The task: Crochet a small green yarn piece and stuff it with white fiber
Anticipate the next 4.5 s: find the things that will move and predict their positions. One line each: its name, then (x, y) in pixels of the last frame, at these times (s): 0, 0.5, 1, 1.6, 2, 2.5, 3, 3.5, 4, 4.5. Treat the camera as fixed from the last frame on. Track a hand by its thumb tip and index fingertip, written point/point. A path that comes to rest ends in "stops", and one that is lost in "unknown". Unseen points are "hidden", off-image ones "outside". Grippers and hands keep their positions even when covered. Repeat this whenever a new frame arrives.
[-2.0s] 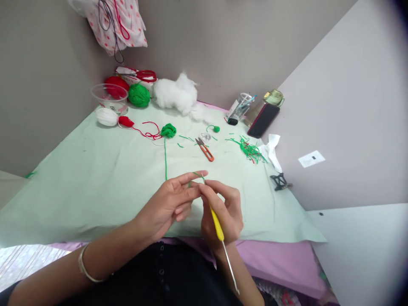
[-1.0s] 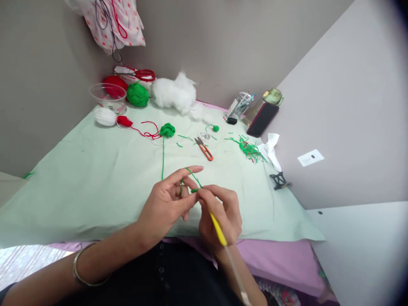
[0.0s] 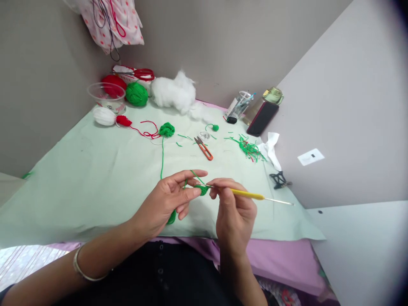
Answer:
yellow-handled crochet hook: (245, 194) (226, 223) (246, 203) (247, 193) (251, 203) (246, 196) (254, 198) (248, 190) (247, 216) (246, 202)
left hand: (208, 188)/(210, 174) (206, 191)/(202, 170) (211, 189)/(209, 174) (207, 189)/(210, 176) (202, 188)/(205, 173) (206, 186)/(208, 170) (204, 183)/(208, 172) (205, 188)/(209, 176) (206, 190)/(205, 175) (209, 189)/(211, 176)
right hand: (221, 185)/(212, 185) (205, 201)/(197, 193) (215, 189)/(207, 185) (225, 185)/(216, 184) (223, 193)/(212, 190) (225, 188)/(214, 187) (229, 189)/(220, 188) (233, 186)/(219, 189) (215, 201)/(208, 194) (224, 190)/(214, 188)

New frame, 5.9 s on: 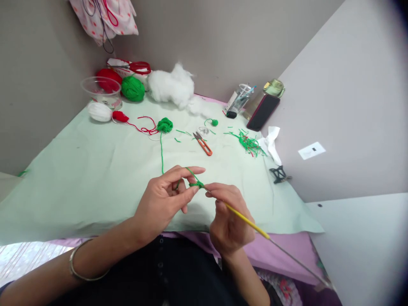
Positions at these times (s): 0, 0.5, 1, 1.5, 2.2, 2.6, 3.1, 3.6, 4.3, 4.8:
yellow-handled crochet hook: (247, 221) (249, 208) (248, 196) (256, 197) (252, 205) (257, 208) (252, 189) (245, 195) (253, 191) (248, 185)
left hand: (201, 187)/(204, 173) (204, 181)/(207, 171) (208, 181)/(211, 169) (203, 177)/(206, 168) (205, 184)/(205, 170) (204, 180)/(208, 170) (209, 189)/(213, 173) (213, 185)/(212, 169) (203, 178)/(204, 162) (205, 182)/(208, 168)
right hand: (218, 201)/(208, 194) (220, 194)/(210, 187) (226, 187)/(216, 186) (230, 187)/(221, 182) (225, 193)/(213, 187) (227, 193)/(217, 187) (236, 185)/(224, 186) (218, 187)/(208, 182) (231, 184)/(222, 182) (233, 182)/(220, 183)

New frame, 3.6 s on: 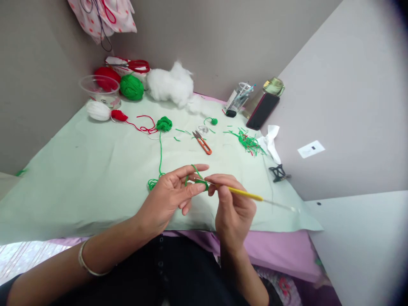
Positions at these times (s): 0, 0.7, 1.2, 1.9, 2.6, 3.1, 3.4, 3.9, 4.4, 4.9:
yellow-handled crochet hook: (244, 194) (252, 189) (247, 184) (219, 224) (257, 197) (245, 184) (231, 216) (245, 198) (242, 198) (248, 208)
left hand: (212, 183)/(211, 168) (203, 177)/(204, 160) (204, 181)/(207, 166) (208, 183)/(208, 170) (205, 180)/(209, 171) (205, 183)/(207, 171) (206, 186)/(203, 166) (211, 186)/(208, 167) (209, 185)/(211, 171) (202, 187)/(205, 172)
right hand: (217, 186)/(207, 181) (230, 183)/(221, 180) (232, 180)/(219, 181) (207, 194)/(200, 188) (230, 186)/(220, 182) (230, 181)/(218, 183) (208, 197)/(199, 188) (215, 187)/(207, 181) (221, 186)/(212, 184) (219, 195)/(209, 187)

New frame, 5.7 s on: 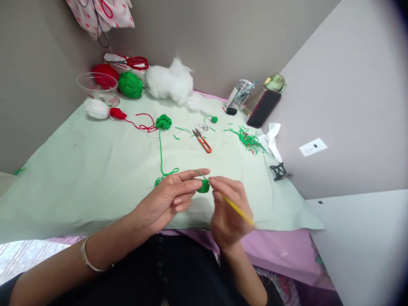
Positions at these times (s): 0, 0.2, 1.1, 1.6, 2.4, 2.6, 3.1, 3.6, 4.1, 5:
yellow-handled crochet hook: (238, 210) (251, 190) (232, 213) (257, 197) (240, 192) (246, 184) (254, 201) (248, 193) (253, 195) (248, 190)
left hand: (207, 180)/(211, 172) (204, 178)/(207, 168) (206, 180)/(208, 170) (202, 180)/(206, 169) (208, 184)/(208, 167) (206, 184)/(211, 171) (202, 187)/(205, 171) (206, 182)/(211, 168) (202, 177)/(206, 167) (210, 187)/(215, 172)
right hand: (216, 190)/(210, 182) (228, 183)/(218, 182) (212, 192)/(205, 185) (234, 188)/(221, 186) (221, 182)/(212, 181) (228, 180)/(218, 180) (226, 193)/(213, 186) (228, 186)/(218, 184) (230, 186)/(218, 183) (226, 182)/(216, 182)

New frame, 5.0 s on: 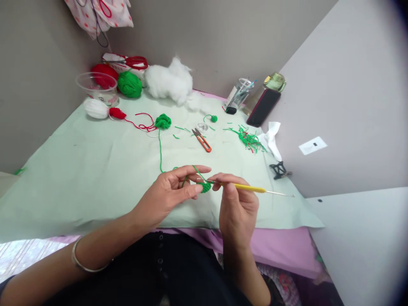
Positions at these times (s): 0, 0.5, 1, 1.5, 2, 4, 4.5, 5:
yellow-handled crochet hook: (247, 188) (254, 192) (220, 227) (255, 194) (222, 215) hidden hidden (230, 112)
small green crochet piece: (205, 187) (201, 186) (203, 183) (197, 182) (196, 174) hidden hidden (217, 124)
pink polka-dot cloth bag: (101, 14) (101, 14) (101, 14) (101, 14) (101, 14) outside outside outside
left hand: (209, 186)/(213, 170) (203, 185)/(207, 171) (206, 181)/(209, 168) (202, 178)/(205, 165) (208, 173)/(207, 155) outside outside (132, 43)/(127, 17)
right hand: (224, 181)/(214, 180) (231, 187)/(217, 184) (212, 196)/(202, 189) (233, 185)/(221, 184) (209, 184)/(200, 178) unknown

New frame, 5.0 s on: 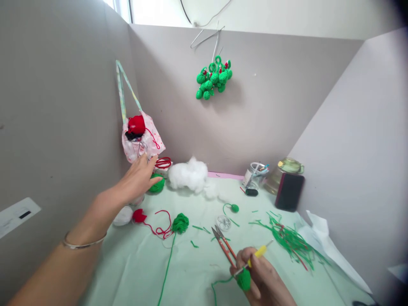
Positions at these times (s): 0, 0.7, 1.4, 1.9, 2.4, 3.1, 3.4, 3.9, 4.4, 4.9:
yellow-handled crochet hook: (256, 256) outside hidden outside outside outside hidden outside hidden hidden
small green crochet piece: (244, 279) outside outside outside outside outside outside outside outside outside
left hand: (160, 176)/(160, 159) outside/(198, 257) outside outside outside outside outside outside outside outside
right hand: (251, 251)/(241, 262) outside/(257, 305) outside outside outside outside outside outside outside outside

